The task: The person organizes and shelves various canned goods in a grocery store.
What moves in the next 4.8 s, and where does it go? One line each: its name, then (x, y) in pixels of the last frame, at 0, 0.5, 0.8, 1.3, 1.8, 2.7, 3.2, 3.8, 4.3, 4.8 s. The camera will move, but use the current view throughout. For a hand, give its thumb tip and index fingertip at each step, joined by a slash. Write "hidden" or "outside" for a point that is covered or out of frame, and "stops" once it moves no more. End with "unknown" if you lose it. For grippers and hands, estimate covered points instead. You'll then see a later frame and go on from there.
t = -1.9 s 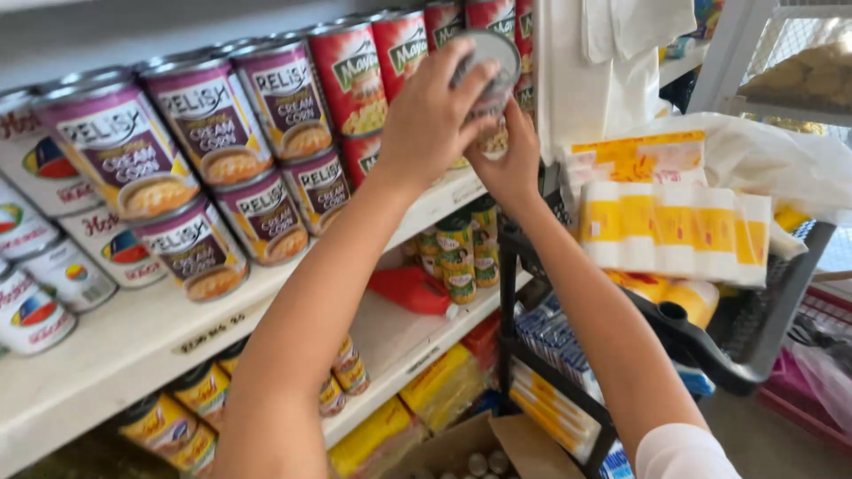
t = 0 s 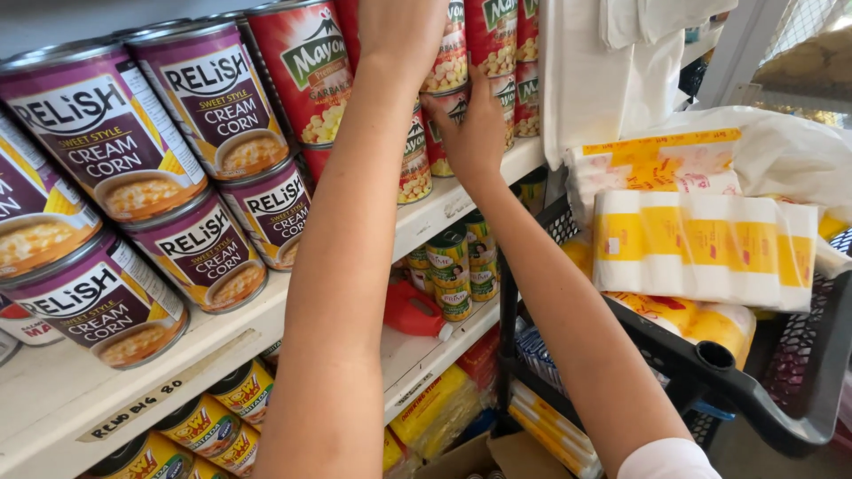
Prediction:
purple Relish cream corn can: (104, 301) (104, 301) (104, 301) (104, 301) (104, 301) (81, 321) (46, 332) (82, 325) stops
purple Relish cream corn can: (24, 200) (24, 200) (24, 200) (24, 200) (24, 200) outside outside outside stops
purple Relish cream corn can: (204, 253) (204, 253) (204, 253) (204, 253) (204, 253) (204, 253) (204, 253) (219, 244) (222, 243) (207, 254)
purple Relish cream corn can: (104, 136) (104, 136) (104, 136) (104, 136) (104, 136) (104, 136) (104, 136) (126, 143) (138, 154) (111, 178)
purple Relish cream corn can: (273, 213) (273, 213) (273, 213) (273, 213) (273, 213) (261, 247) (264, 232) (294, 213) (291, 217) (283, 222)
purple Relish cream corn can: (216, 104) (216, 104) (216, 104) (216, 104) (216, 104) (209, 178) (229, 188) (240, 110) (243, 124) (235, 139)
right hand: (426, 100)/(470, 70) (429, 121)/(471, 75) (432, 121)/(472, 80) (450, 176)/(493, 139) (243, 340)/(255, 291) (247, 284)/(307, 224) (263, 261)/(292, 200) (284, 253)/(324, 193) (283, 256)/(321, 195) (274, 262)/(316, 197)

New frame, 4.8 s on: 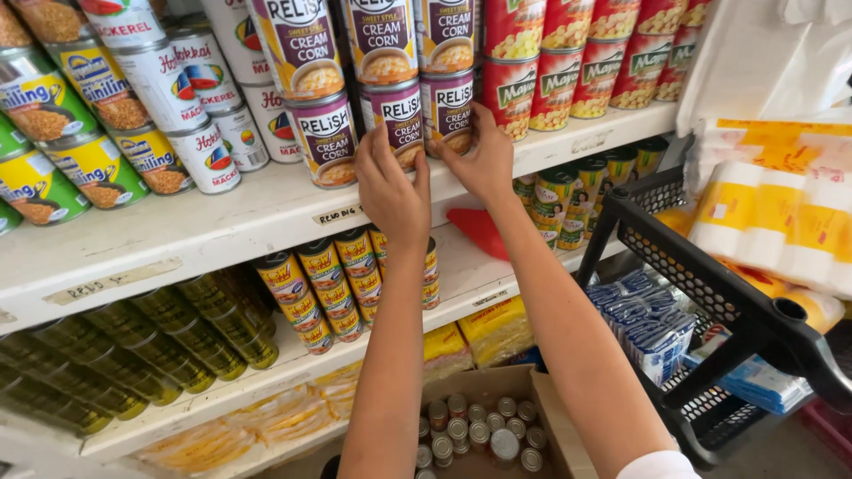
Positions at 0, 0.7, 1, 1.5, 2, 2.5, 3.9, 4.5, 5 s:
purple Relish cream corn can: (325, 140) (318, 135) (314, 134) (297, 137) (297, 156) stops
purple Relish cream corn can: (300, 48) (287, 40) (291, 54) (273, 66) (267, 61) stops
purple Relish cream corn can: (395, 121) (382, 126) (382, 126) (382, 126) (382, 126) (378, 122) hidden hidden hidden
purple Relish cream corn can: (382, 41) (359, 46) (359, 46) (359, 46) (359, 46) (360, 42) hidden hidden hidden
purple Relish cream corn can: (450, 112) (436, 110) (431, 115) (432, 114) (439, 113) (439, 115) hidden hidden hidden
purple Relish cream corn can: (446, 36) (430, 26) (424, 39) (426, 52) (435, 42) (432, 34) hidden hidden hidden
red Mayon can: (505, 444) (505, 444) (505, 444) (505, 444) (505, 444) (505, 444) (505, 444) (505, 444) (514, 428)
left hand: (421, 151)/(381, 124) (368, 153)/(296, 130) (345, 157)/(270, 125) (334, 157)/(265, 133) (367, 158)/(306, 125) (411, 148)/(333, 117) unknown
right hand: (431, 144)/(472, 102) (417, 143)/(460, 101) (412, 148)/(453, 106) (414, 146)/(452, 105) (418, 147)/(459, 105) (420, 147)/(460, 103) (481, 332)/(499, 311) (506, 448)/(516, 408) (523, 430)/(529, 403)

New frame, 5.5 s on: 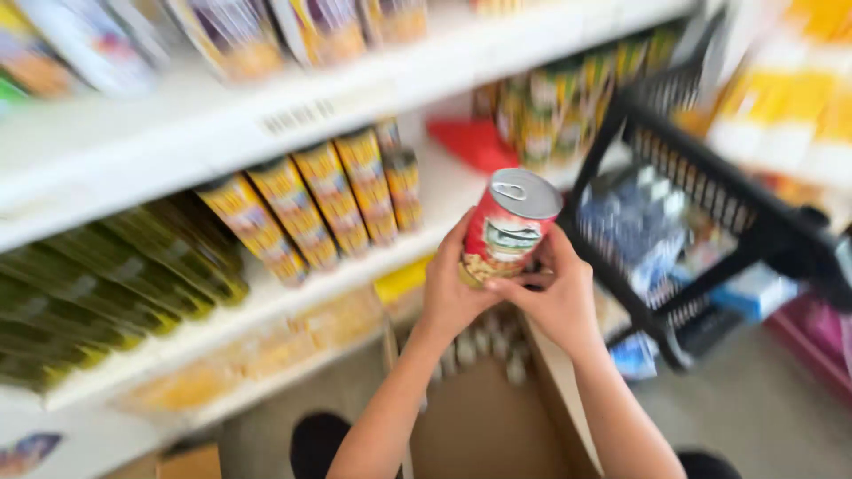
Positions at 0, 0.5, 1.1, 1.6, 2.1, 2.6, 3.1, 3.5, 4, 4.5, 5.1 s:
purple Relish cream corn can: (237, 37) (237, 37) (237, 37) (237, 37) (237, 37) (238, 59) hidden hidden hidden hidden hidden
red Mayon can: (507, 229) outside outside outside outside stops
left hand: (516, 274)/(473, 206) (461, 106)/(431, 28) (438, 102)/(418, 41) (437, 105)/(419, 46) (322, 66)/(245, 16) (286, 99)/(203, 67) (307, 215)/(237, 212) (388, 371)/(348, 358) (415, 456)/(393, 417) (429, 406)/(431, 391) (429, 414)/(425, 409)
right hand: (496, 265)/(522, 211) (455, 47)/(500, 2) (447, 37)/outside (445, 34)/outside (441, 39)/(486, 0) (394, 76)/(424, 49) unknown

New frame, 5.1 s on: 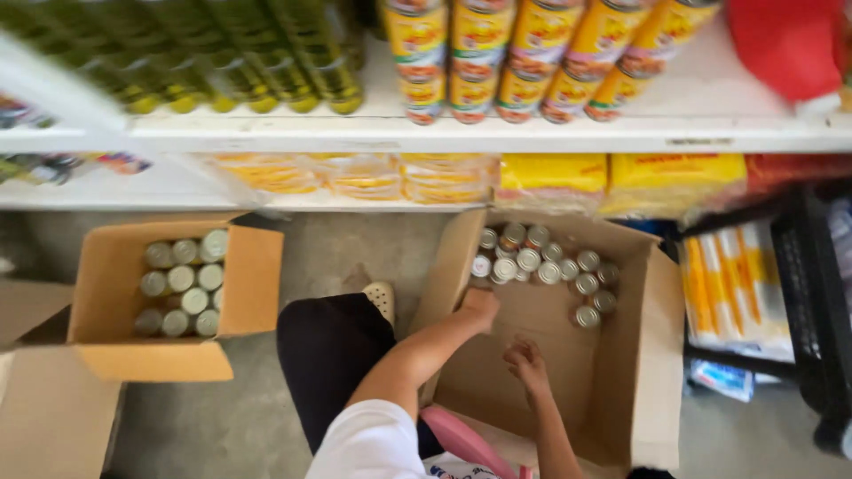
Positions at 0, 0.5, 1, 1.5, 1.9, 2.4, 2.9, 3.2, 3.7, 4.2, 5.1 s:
white Hokkai mackerel can: (495, 322) (483, 339) (483, 354) (489, 351) (480, 353) (573, 424) outside hidden (289, 344) outside outside
left hand: (489, 319)/(486, 313) (485, 315)/(489, 294) (480, 300)/(496, 310) (487, 310)/(496, 315) (474, 323)/(477, 291) (498, 293)/(517, 230) (439, 267)/(501, 241) (406, 304)/(472, 249) (383, 142)/(410, 90) outside outside
right hand: (513, 352)/(516, 338) (514, 337)/(506, 315) (501, 347)/(518, 315) (510, 326)/(531, 305) (517, 312)/(534, 285) (521, 310)/(596, 246) (527, 320)/(582, 261) (493, 337)/(511, 273) (412, 262)/(469, 134) (444, 4)/outside outside

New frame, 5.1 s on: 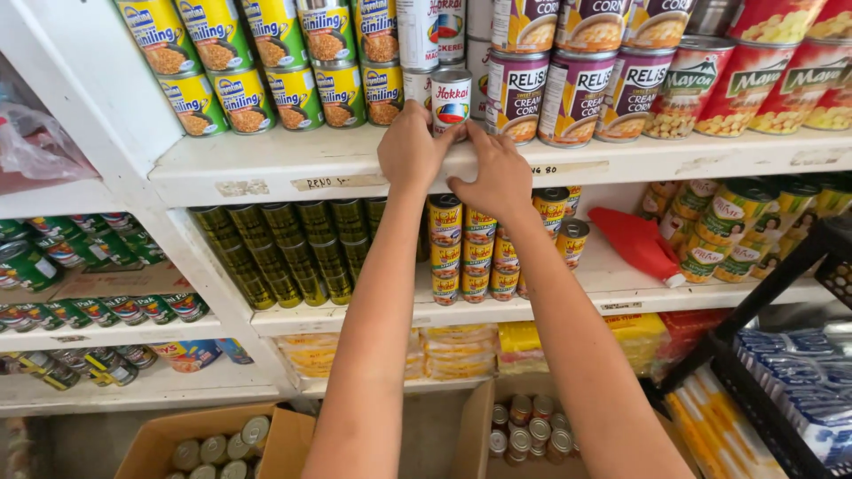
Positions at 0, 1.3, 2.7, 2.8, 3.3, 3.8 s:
white Hokkai mackerel can: (497, 442) (497, 442) hidden hidden (557, 450) (570, 390)
left hand: (464, 128)/(425, 124) (510, 230)/(485, 242) (529, 427)/(523, 421) (526, 434)/(521, 431) (558, 429)/(546, 436) (568, 398)/(559, 357)
right hand: (453, 181)/(471, 119) (505, 259)/(508, 234) outside outside outside/(568, 449) (555, 415)/(586, 393)

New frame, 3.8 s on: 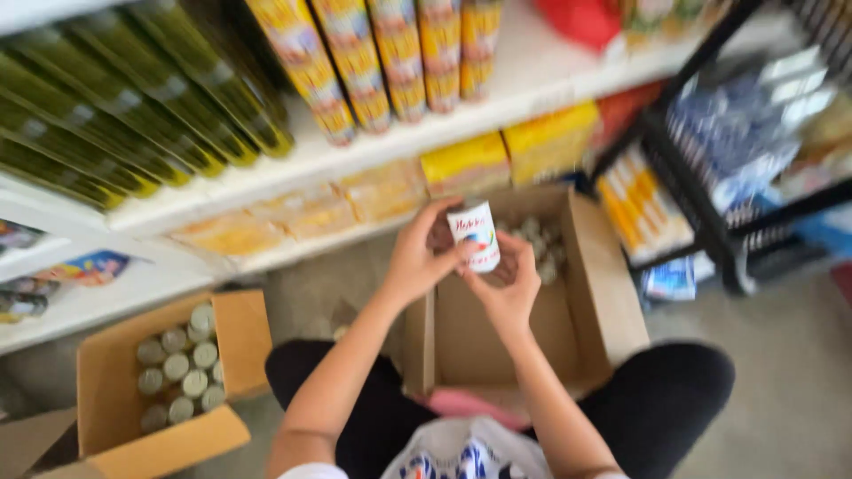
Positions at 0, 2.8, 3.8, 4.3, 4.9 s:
white Hokkai mackerel can: (474, 237) hidden hidden outside hidden
right hand: (463, 264)/(495, 233) outside outside outside (592, 186)/(609, 163)

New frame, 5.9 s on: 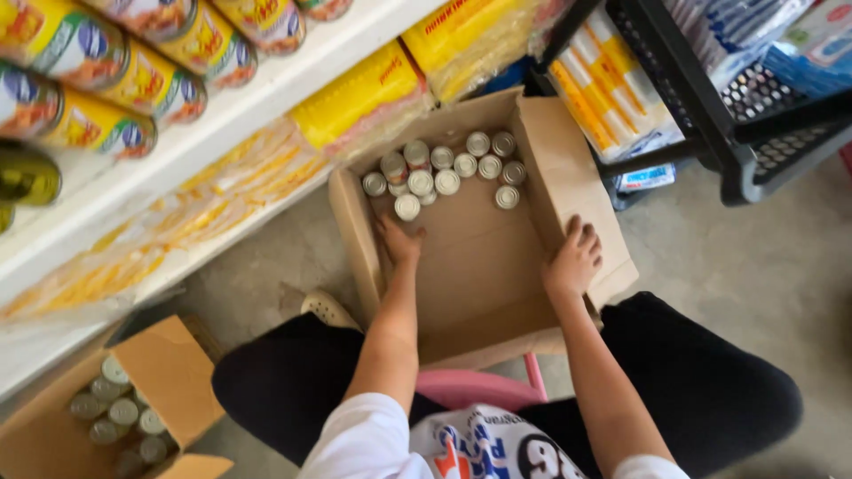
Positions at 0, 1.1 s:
small silver-topped can: (407, 206) (441, 263)
left hand: (424, 228)/(385, 208) (448, 273)/(435, 261)
right hand: (551, 254)/(580, 216) (431, 267)/(444, 237)

